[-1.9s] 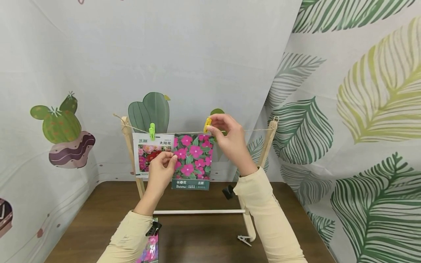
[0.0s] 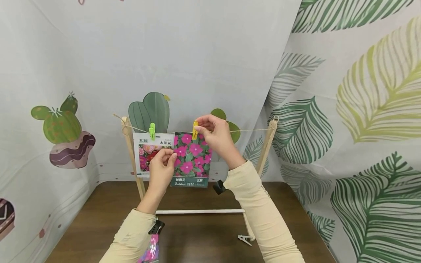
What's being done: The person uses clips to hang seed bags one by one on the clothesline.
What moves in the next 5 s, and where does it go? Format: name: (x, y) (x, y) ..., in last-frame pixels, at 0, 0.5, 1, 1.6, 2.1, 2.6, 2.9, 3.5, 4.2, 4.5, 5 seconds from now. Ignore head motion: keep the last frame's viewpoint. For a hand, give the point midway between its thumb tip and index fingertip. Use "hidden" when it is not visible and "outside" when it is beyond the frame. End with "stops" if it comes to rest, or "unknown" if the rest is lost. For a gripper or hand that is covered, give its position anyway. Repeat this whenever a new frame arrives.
left hand: (176, 155) (176, 155) (175, 153) (172, 154) (171, 155) (169, 155) (166, 157) (160, 162) (153, 172) (150, 175) (148, 182)
right hand: (195, 125) (196, 125) (195, 127) (195, 127) (198, 128) (204, 131) (210, 136) (218, 149) (234, 165) (240, 170) (247, 181)

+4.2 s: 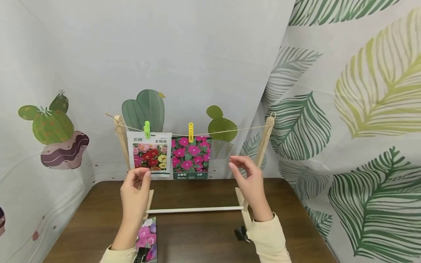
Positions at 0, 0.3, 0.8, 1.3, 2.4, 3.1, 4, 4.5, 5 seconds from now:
left hand: (148, 172) (145, 175) (143, 182) (141, 190) (137, 209) (134, 222) (133, 234) (133, 236) (130, 237)
right hand: (231, 163) (237, 169) (244, 180) (247, 194) (241, 220) (242, 230) (242, 235) stops

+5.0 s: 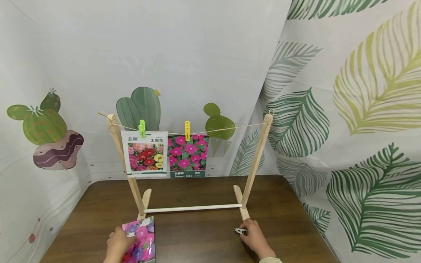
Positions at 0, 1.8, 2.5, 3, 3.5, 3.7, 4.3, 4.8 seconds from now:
multicolored petunia seed packet: (139, 242) hidden hidden hidden (146, 237) (147, 237) (152, 232) (156, 227)
white clothespin: (241, 232) (240, 221) (241, 220) (241, 220) (243, 222) (242, 220) (242, 216) (241, 211)
right hand: (241, 235) (241, 223) (242, 220) (243, 222) (243, 221) (242, 220) (242, 216) (242, 212)

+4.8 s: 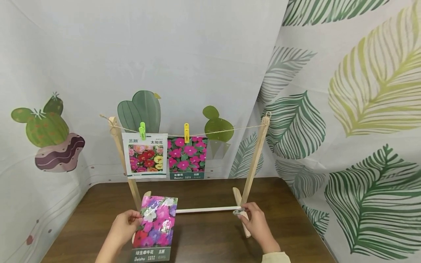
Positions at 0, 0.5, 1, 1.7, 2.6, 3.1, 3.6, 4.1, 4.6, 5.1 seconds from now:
multicolored petunia seed packet: (155, 228) (161, 219) (171, 208) (182, 197) (200, 183) (209, 178) (215, 174) (221, 169) (223, 166) (225, 161)
white clothespin: (239, 212) (239, 204) (240, 195) (242, 184) (249, 167) (251, 158) (253, 150) (253, 144) (249, 136) (244, 131)
left hand: (141, 221) (147, 212) (155, 202) (167, 192) (185, 179) (194, 175) (201, 170) (207, 166) (210, 162) (211, 158)
right hand: (241, 213) (242, 204) (242, 196) (246, 184) (253, 169) (255, 161) (258, 153) (259, 146) (255, 137) (251, 131)

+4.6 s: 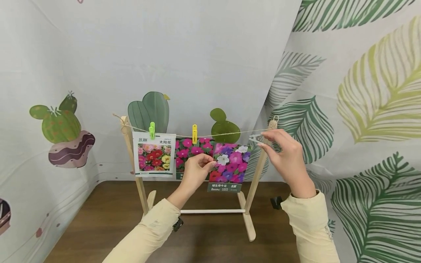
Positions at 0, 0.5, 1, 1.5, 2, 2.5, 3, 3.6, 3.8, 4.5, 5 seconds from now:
multicolored petunia seed packet: (230, 167) (231, 163) (231, 162) (232, 160) (233, 159) (233, 159) (233, 158) (232, 159) (233, 159) (236, 158) (236, 158)
white clothespin: (257, 139) (252, 134) (249, 131) (246, 130) (243, 132) stops
left hand: (216, 163) (218, 160) (218, 158) (219, 157) (219, 156) (220, 155) (220, 155) (219, 154) (220, 154) (213, 169) (200, 169)
right hand: (262, 140) (258, 134) (255, 128) (250, 128) (246, 128) (244, 130) (243, 130) (244, 130) (243, 130) (240, 131) (245, 131)

